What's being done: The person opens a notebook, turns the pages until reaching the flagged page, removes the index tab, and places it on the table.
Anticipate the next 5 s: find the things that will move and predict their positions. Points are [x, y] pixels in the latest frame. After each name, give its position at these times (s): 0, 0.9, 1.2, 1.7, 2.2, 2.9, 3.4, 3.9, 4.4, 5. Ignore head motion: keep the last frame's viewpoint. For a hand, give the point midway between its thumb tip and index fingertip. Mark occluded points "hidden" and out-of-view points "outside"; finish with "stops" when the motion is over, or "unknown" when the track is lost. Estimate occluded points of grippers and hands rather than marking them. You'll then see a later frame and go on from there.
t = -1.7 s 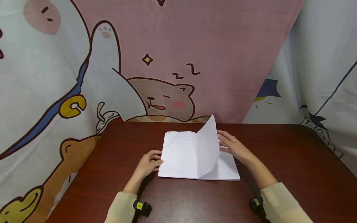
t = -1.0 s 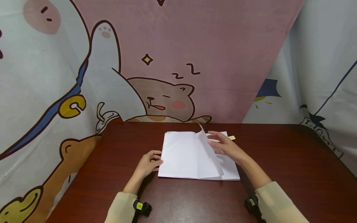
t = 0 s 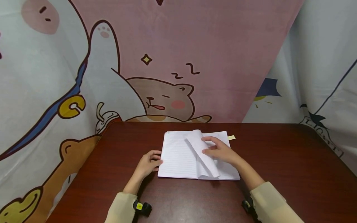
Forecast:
right hand: [206, 146] [196, 149] [193, 150] [191, 154] [193, 152] [210, 139] [224, 136] [231, 137] [233, 140] [233, 141]

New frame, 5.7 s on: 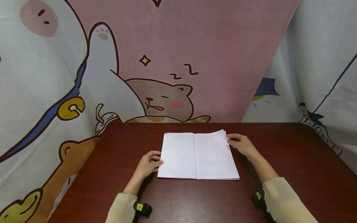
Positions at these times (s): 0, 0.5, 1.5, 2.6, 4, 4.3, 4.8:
right hand: [231, 139] [229, 137] [228, 137] [226, 138] [219, 141] [217, 141] [214, 143]

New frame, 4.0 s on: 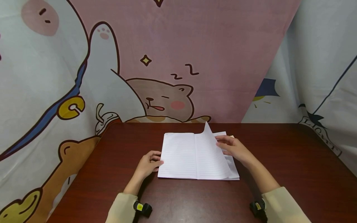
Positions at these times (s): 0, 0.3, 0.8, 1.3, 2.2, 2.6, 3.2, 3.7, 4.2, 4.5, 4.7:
right hand: [219, 141] [217, 142] [214, 143] [212, 145] [207, 147] [205, 148] [202, 150] [199, 151] [197, 152] stops

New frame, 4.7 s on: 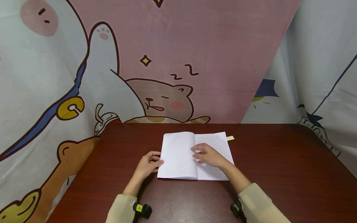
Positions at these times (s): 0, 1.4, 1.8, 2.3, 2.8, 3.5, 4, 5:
right hand: [195, 154] [194, 154] [195, 152] [199, 148] [204, 145] [215, 140] [223, 137] [231, 140]

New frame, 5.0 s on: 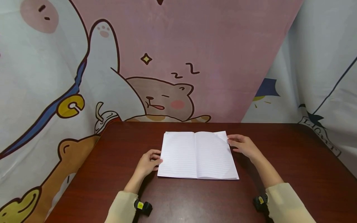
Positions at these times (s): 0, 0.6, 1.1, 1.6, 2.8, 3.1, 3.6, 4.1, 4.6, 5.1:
right hand: [231, 139] [231, 142] [229, 142] [225, 141] [230, 132] [228, 133] [226, 131] [222, 130] [219, 131] [214, 133]

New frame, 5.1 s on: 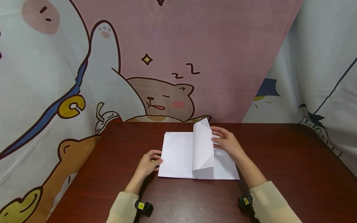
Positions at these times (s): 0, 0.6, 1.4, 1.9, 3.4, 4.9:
right hand: [215, 134] [211, 135] [202, 138] [198, 140] [193, 144] [207, 135]

